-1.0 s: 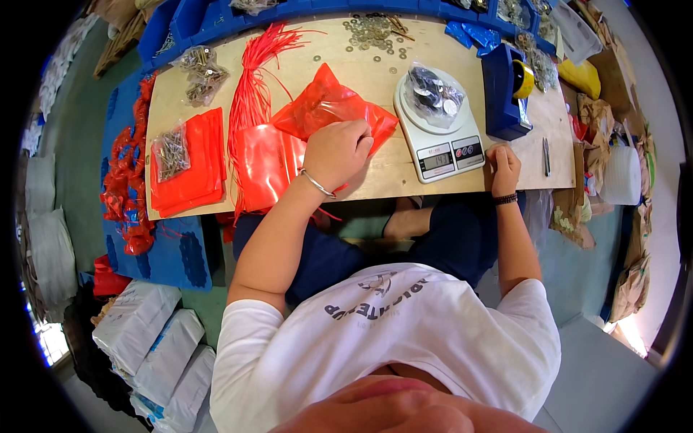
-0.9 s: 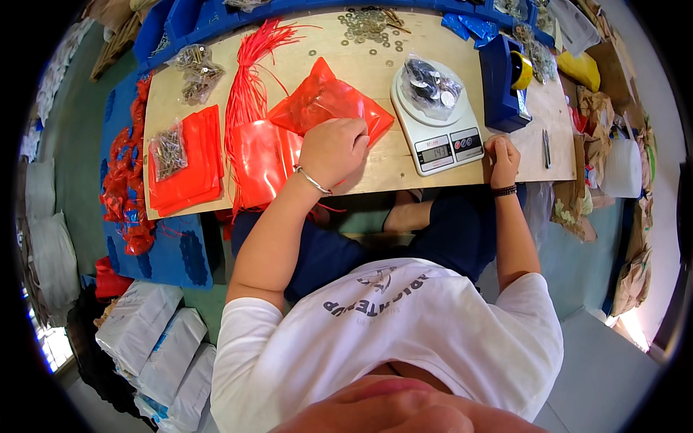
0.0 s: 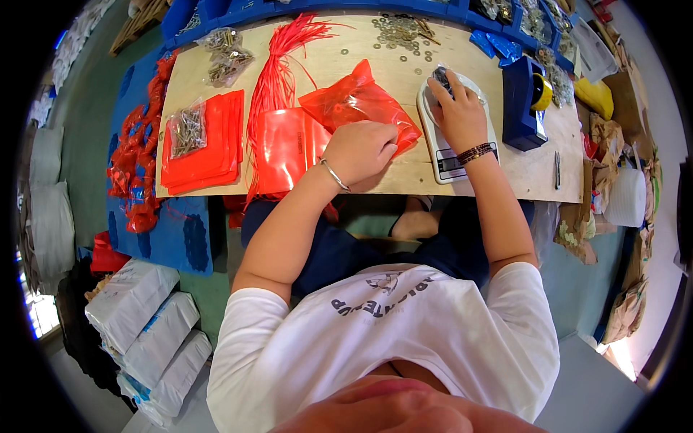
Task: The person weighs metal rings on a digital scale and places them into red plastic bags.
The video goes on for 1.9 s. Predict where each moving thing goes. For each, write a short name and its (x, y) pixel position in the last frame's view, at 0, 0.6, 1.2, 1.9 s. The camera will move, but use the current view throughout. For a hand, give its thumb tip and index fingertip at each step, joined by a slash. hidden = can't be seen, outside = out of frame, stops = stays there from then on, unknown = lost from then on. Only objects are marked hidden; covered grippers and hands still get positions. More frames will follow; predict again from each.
clear bag of metal rings: (446, 89) (418, 165) (400, 136) (370, 95)
left hand: (393, 144)/(386, 143) (392, 138)/(385, 136) (404, 143)/(397, 143) (343, 92)/(340, 85)
right hand: (440, 105)/(432, 81) (429, 153)/(420, 135) (399, 117)/(388, 104) (395, 132)/(395, 122)

